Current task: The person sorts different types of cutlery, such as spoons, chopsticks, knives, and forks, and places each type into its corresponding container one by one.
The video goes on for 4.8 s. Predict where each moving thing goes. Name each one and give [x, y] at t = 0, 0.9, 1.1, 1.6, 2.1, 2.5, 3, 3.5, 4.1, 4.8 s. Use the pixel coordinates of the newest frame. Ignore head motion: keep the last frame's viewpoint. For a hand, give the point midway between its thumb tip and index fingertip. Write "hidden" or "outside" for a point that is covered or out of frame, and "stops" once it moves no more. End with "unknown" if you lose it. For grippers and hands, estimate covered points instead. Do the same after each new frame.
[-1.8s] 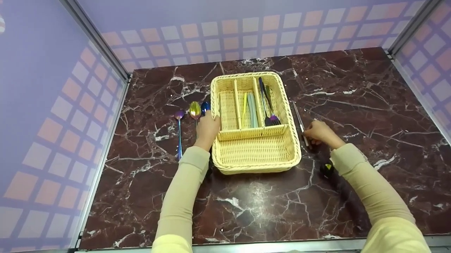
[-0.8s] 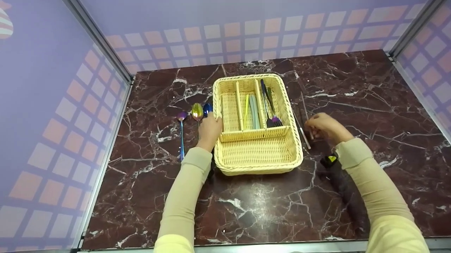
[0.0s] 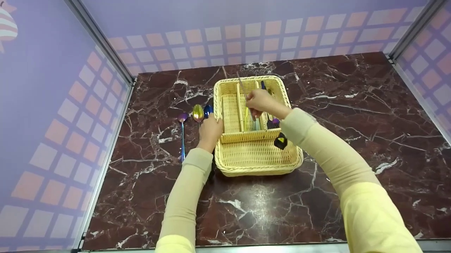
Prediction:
silver metal chopstick: [246, 97] [226, 115] stops
silver metal chopstick: [301, 130] [301, 130] [301, 130] [301, 130] [301, 130] [301, 130] [301, 129] [303, 127] [287, 102] [231, 111]
right hand: [245, 104] [227, 117] [225, 118] [226, 114] [294, 80] [301, 119] [300, 128] [301, 127] [284, 99] [228, 109]

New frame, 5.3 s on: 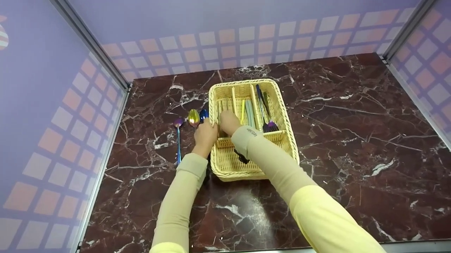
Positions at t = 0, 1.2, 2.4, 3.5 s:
gold spoon with ornate handle: [194, 130] [194, 130] [194, 130] [197, 139]
left hand: [211, 119] [210, 117] [191, 140] [193, 143]
right hand: [220, 119] [274, 88] [282, 112] [283, 113]

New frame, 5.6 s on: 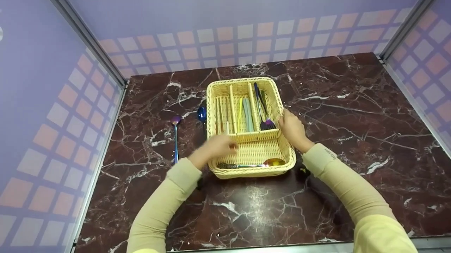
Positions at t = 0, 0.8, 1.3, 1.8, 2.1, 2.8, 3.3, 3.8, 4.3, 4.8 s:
blue spoon: [204, 131] [204, 134] [200, 136] [191, 121] [207, 102] [248, 142] [249, 143] [249, 150] stops

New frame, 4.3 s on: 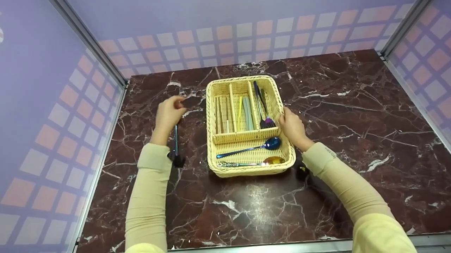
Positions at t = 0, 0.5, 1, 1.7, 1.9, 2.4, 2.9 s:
purple iridescent spoon: [176, 140] [176, 140] [175, 140] [175, 134] [179, 130] [211, 114] [249, 138]
left hand: [184, 104] [171, 141] [172, 146] [172, 140] [176, 135] [207, 118] [238, 135]

